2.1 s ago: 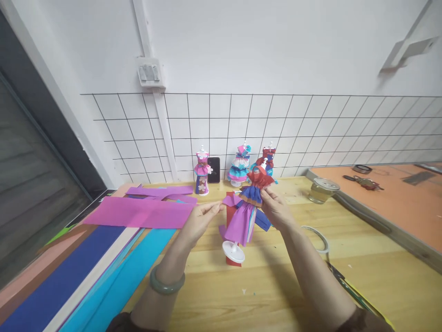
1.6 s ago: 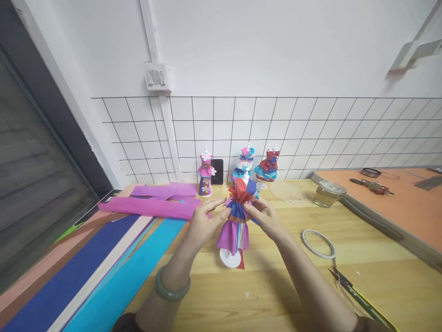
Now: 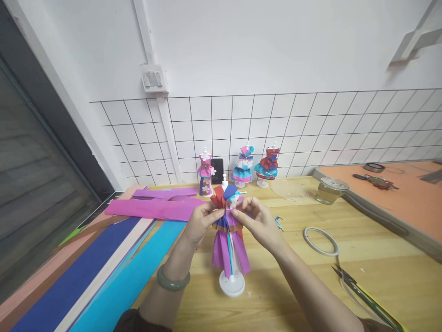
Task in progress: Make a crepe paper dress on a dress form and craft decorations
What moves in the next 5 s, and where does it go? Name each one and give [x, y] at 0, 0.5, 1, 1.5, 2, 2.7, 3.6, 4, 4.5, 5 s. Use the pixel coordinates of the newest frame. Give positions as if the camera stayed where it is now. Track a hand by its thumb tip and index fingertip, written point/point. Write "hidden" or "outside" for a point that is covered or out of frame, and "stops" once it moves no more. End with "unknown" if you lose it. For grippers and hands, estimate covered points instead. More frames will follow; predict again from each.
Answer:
dress form with magenta, blue and red paper dress: [229, 232] [229, 230] [229, 230] [230, 229] [229, 234] [230, 234] [235, 240] [234, 243] [237, 229] [254, 200]
left hand: [225, 210]/[229, 208] [228, 212]/[232, 205] [228, 212]/[232, 207] [229, 213]/[232, 206] [230, 211]/[231, 208] [231, 212]/[233, 210] [228, 212]/[234, 211] [227, 221]/[232, 213] [223, 208]/[227, 206] [225, 207]/[228, 216]
right hand: [235, 211]/[244, 212] [235, 211]/[242, 210] [235, 211]/[241, 208] [235, 212]/[243, 209] [235, 211]/[239, 207] [234, 212]/[241, 209] [239, 212]/[241, 207] [237, 219]/[240, 210] [245, 208]/[251, 202] [264, 192]/[272, 189]

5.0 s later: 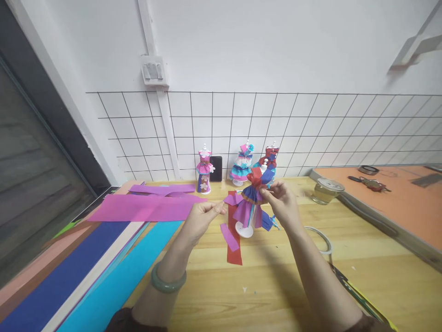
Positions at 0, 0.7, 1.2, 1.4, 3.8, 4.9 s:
dress form with magenta, blue and red paper dress: [252, 198] [256, 195] [220, 188] stops
left hand: [224, 204]/[227, 213] [208, 194]/[202, 218] [179, 187]/[187, 211] [179, 187]/[187, 210] unknown
right hand: [263, 190]/[270, 188] [265, 189]/[273, 186] [223, 182]/[229, 179] [224, 183]/[228, 179] unknown

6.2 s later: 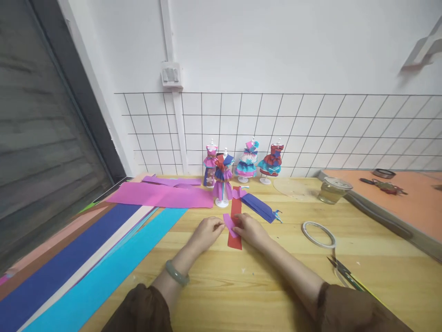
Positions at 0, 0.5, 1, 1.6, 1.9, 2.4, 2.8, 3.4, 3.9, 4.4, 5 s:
small narrow magenta paper scrap: [230, 225] [226, 221] [216, 227] [214, 225] [212, 224] hidden hidden hidden [188, 227] stops
short dark blue crepe paper strip: [258, 207] [258, 207] [258, 207] [262, 204] [272, 195] [227, 228] [231, 222] [217, 230] [219, 232] stops
left hand: [224, 224]/[226, 229] [224, 222]/[220, 210] [219, 221]/[213, 207] [217, 221]/[212, 207] [214, 220]/[208, 206] [207, 210]/[212, 212] [203, 206]/[205, 204] [213, 216]/[206, 206] [215, 217]/[209, 208] stops
right hand: [236, 227]/[233, 218] [231, 226]/[228, 216] [273, 210]/[273, 197] [269, 207]/[271, 197] [278, 200]/[278, 193] [236, 230]/[233, 215] [237, 225]/[236, 212] [268, 215]/[270, 202] [276, 213]/[272, 201] [273, 212]/[268, 201] [252, 215]/[250, 210]

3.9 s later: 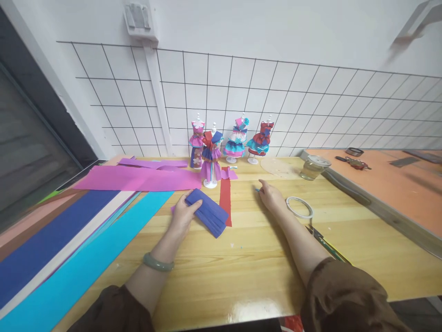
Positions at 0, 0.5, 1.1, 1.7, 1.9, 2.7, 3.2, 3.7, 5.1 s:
short dark blue crepe paper strip: [208, 213] [209, 213] [209, 215] [209, 203] [213, 207] [223, 221] [222, 223] [223, 252] [207, 255]
left hand: [203, 200]/[197, 190] [203, 201]/[198, 192] [205, 201]/[198, 190] [214, 208]/[211, 196] [220, 216]/[219, 210] [219, 231]/[221, 224] [209, 233]/[211, 226] [207, 223]/[208, 221] [194, 204]/[196, 204]
right hand: [263, 192]/[260, 181] [259, 191]/[255, 181] [241, 195]/[239, 190] [239, 195]/[233, 190] [244, 193]/[239, 184] [244, 192]/[243, 192] [251, 201]/[250, 203] [250, 211]/[251, 212] [240, 177]/[235, 175]

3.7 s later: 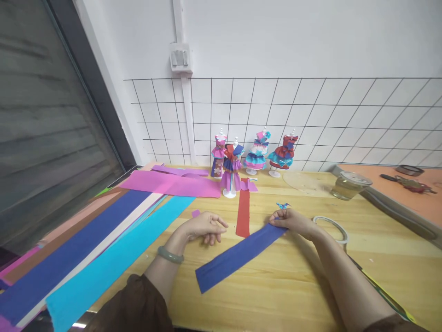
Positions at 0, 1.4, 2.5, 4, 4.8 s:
red crepe paper strip: [243, 208] [243, 208] [243, 208] [226, 201] [222, 200]
wider creased magenta paper piece: [248, 185] [251, 185] [249, 186] [244, 229] [270, 203]
left hand: [225, 230]/[226, 228] [214, 210]/[216, 211] [215, 213]/[220, 215] [215, 202]/[221, 207] [196, 194]/[198, 191]
right hand: [270, 225]/[271, 226] [260, 188]/[255, 186] [248, 185]/[249, 182] [245, 216]/[239, 213] [271, 202]/[274, 201]

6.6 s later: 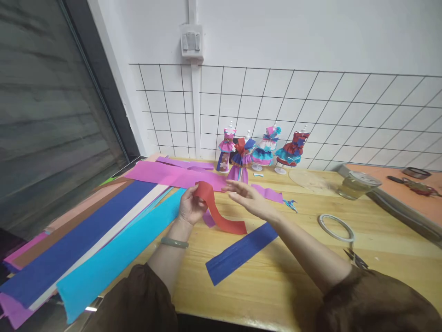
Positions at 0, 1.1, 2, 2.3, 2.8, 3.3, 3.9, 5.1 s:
short dark blue crepe paper strip: [242, 252] [242, 252] [242, 252] [242, 252] [257, 239] [256, 235] [241, 230] [203, 231]
red crepe paper strip: [217, 216] [251, 206] [248, 251] [248, 251] [252, 252] [249, 245] [237, 238] [194, 220]
left hand: [200, 186]/[201, 186] [223, 201]/[221, 205] [217, 270]/[207, 244] [215, 270]/[207, 244] [218, 277]/[215, 270] [216, 270]/[210, 275] [206, 248]/[198, 234] [155, 217]/[154, 205]
right hand: [231, 196]/[225, 183] [289, 209]/[284, 204] [284, 225]/[278, 214] [284, 225]/[279, 214] [285, 225]/[288, 226] [283, 220]/[285, 220] [276, 223]/[273, 220] [271, 219]/[277, 229]

